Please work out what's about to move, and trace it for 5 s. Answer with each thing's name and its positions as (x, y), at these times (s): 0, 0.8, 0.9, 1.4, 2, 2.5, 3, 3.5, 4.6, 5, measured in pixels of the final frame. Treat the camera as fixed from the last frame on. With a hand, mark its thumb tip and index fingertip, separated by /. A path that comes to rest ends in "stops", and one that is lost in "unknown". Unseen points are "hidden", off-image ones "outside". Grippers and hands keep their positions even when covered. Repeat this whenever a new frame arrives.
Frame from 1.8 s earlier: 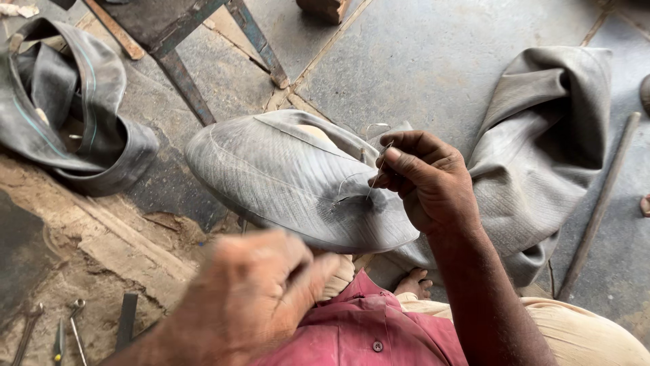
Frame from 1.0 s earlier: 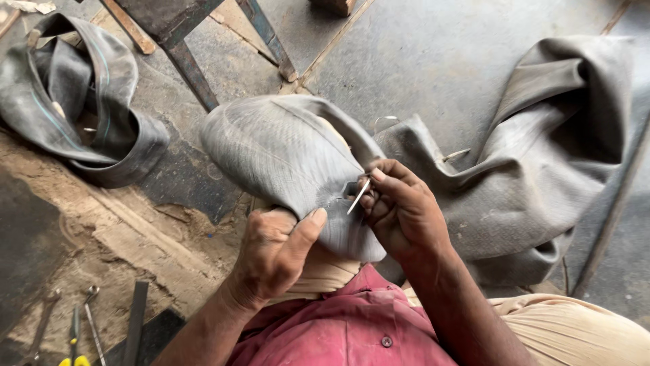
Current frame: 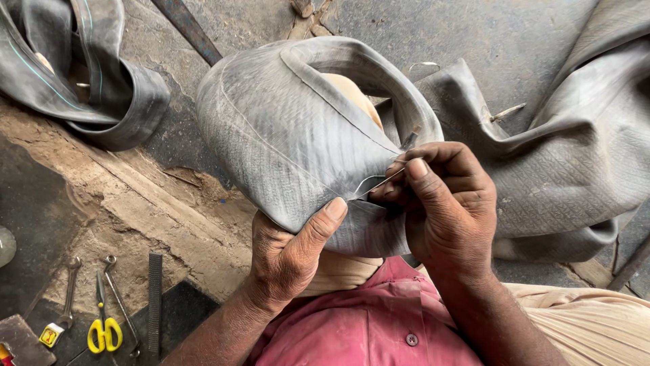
grey rubber inner tube with a tear: (315, 144) (308, 145) (309, 146) (307, 147) (307, 148) (308, 149) (309, 152) (311, 160) (316, 164) (315, 158)
sewing needle with white thread: (392, 178) (390, 172) (378, 175) (371, 176) (369, 175) (367, 179) (355, 204) (356, 199) (356, 199) (351, 210)
left hand: (336, 209)/(340, 206) (341, 212)/(340, 197) (342, 212)/(338, 197) (340, 214)/(332, 195) (338, 212)/(334, 200) (338, 216)/(339, 205) (341, 214)/(342, 197) (340, 213)/(335, 190) (344, 210)/(343, 199) (342, 205)/(347, 203)
right hand: (420, 166)/(416, 158) (410, 162)/(412, 153) (403, 152)/(398, 148) (396, 153)/(390, 152) (388, 148)/(382, 148) (381, 149)/(377, 151) (369, 181)/(369, 182) (434, 208)/(431, 179) (405, 288)/(392, 277) (345, 228)/(346, 241)

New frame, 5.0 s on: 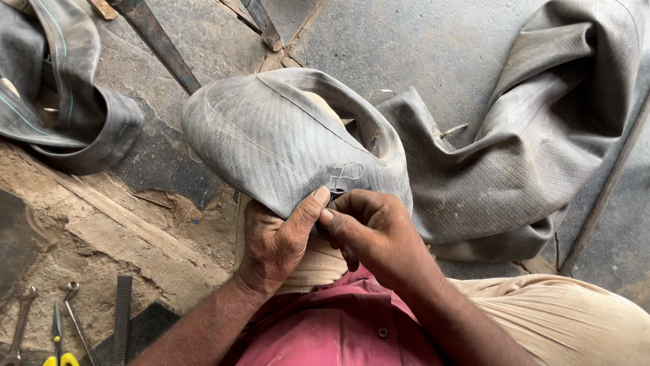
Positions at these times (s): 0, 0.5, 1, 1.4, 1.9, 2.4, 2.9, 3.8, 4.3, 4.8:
grey rubber inner tube with a tear: (298, 155) (297, 151) (295, 145) (295, 156) (295, 157) (296, 150) (296, 150) (296, 147) (298, 149) (299, 140)
sewing needle with white thread: (331, 201) (330, 199) (324, 194) (329, 216) (375, 221) (327, 191) (340, 209) (413, 197) (381, 213) (345, 180)
left hand: (323, 195)/(327, 195) (323, 191)/(327, 195) (316, 191)/(317, 200) (316, 191)/(313, 192) (319, 191)/(320, 188) (319, 184)/(321, 185) (321, 183)/(320, 186) (322, 185)/(323, 186) (327, 183)/(322, 180) (324, 182)/(321, 170)
right hand: (326, 216)/(328, 231) (328, 207)/(330, 221) (327, 207)/(330, 220) (330, 242)/(339, 252) (382, 218)/(382, 219) (333, 208)/(327, 193) (346, 212)/(349, 207) (418, 206)/(402, 194) (391, 221)/(375, 207) (366, 203)/(361, 183)

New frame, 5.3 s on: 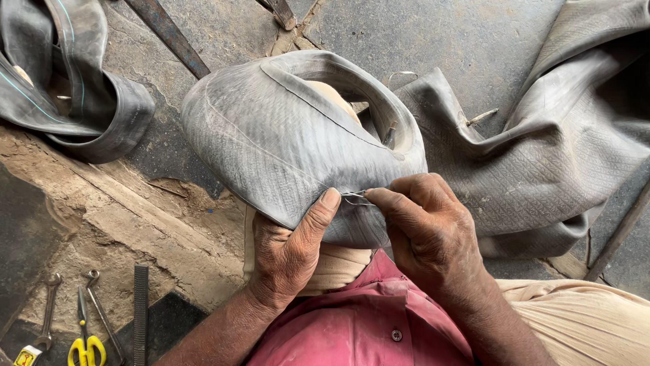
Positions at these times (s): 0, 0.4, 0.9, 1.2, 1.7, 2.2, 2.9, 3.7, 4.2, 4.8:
sewing needle with white thread: (354, 193) (354, 193) (352, 194) (352, 194) (344, 188) (338, 183) (342, 164) (345, 141) (368, 118) (475, 60)
right hand: (390, 212)/(371, 194) (391, 209)/(370, 191) (371, 213)/(366, 202) (366, 210)/(364, 198) (358, 201)/(357, 194) (358, 197)/(360, 187) (336, 175)/(339, 166) (346, 156)/(344, 141) (380, 125)/(376, 114) (475, 76)/(472, 69)

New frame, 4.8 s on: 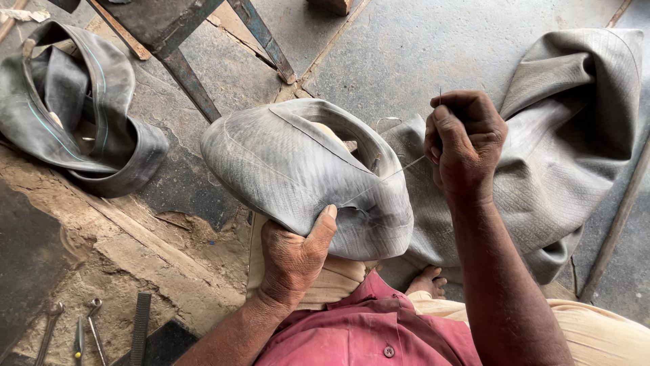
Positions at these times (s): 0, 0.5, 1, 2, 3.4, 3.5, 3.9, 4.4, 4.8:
grey rubber inner tube with a tear: (307, 179) (307, 175) (313, 215) (316, 200) (307, 187) stops
sewing needle with white thread: (440, 100) (392, 132) (345, 164) (346, 183) (376, 195) (376, 199) (368, 206) (363, 205) (365, 189)
left hand: (332, 213)/(328, 206) (346, 218)/(335, 204) (328, 242)/(316, 220) (336, 235)/(307, 257) (342, 226)/(343, 229) (341, 221)/(341, 225) (342, 225)/(342, 221) (344, 230)/(337, 217) (345, 229)/(338, 213)
right hand: (441, 112)/(439, 106) (409, 123)/(413, 87) (353, 154)/(340, 142) (350, 177)/(349, 174) (394, 199)/(398, 184) (391, 200)/(396, 186) (381, 203)/(390, 189) (378, 211)/(386, 203) (378, 175)/(378, 166)

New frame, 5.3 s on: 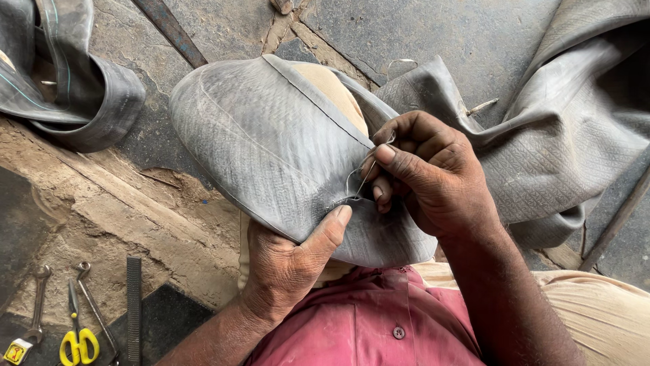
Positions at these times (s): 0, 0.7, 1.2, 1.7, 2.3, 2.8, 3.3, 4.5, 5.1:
grey rubber inner tube with a tear: (295, 160) (295, 159) (292, 159) (295, 163) (297, 166) (301, 161) (302, 160) (304, 163) (312, 163)
sewing needle with white thread: (368, 175) (364, 178) (359, 184) (357, 188) (348, 209) (348, 204) (345, 211) (421, 171) (412, 240)
left hand: (345, 218)/(337, 203) (345, 219)/(335, 201) (343, 215)/(337, 202) (344, 216)/(341, 200) (340, 207)/(339, 192) (331, 200)/(332, 191) (337, 198)/(334, 199) stops
right hand: (389, 149)/(385, 139) (381, 146)/(378, 140) (375, 152)/(369, 146) (370, 161)/(360, 162) (381, 195)/(381, 197) (347, 209)/(344, 224) (352, 222)/(351, 239) (429, 192)/(419, 195) (419, 248)/(410, 247)

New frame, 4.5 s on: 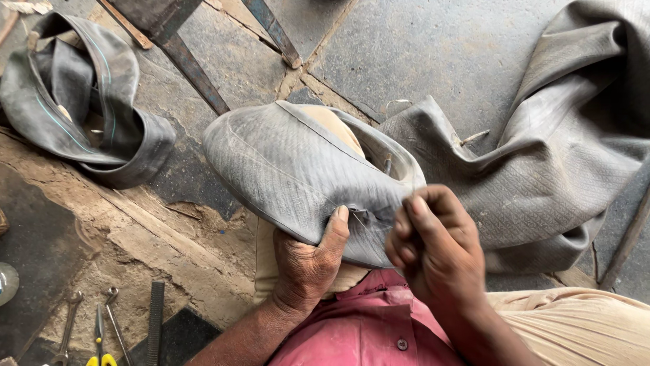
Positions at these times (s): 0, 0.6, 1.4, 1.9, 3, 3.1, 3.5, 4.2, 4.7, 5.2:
sewing needle with white thread: (413, 185) (415, 251) (361, 209) (359, 209) (358, 210) (357, 210) (356, 209) (355, 209) (346, 197) (343, 184)
right hand: (422, 203)/(415, 207) (422, 259)/(414, 259) (386, 223)/(378, 206) (385, 225)/(374, 209) (374, 226)/(372, 216) (370, 227)/(370, 217) (368, 228)/(368, 216) (367, 224)/(364, 214) (355, 212)/(355, 205) (354, 213)/(361, 210)

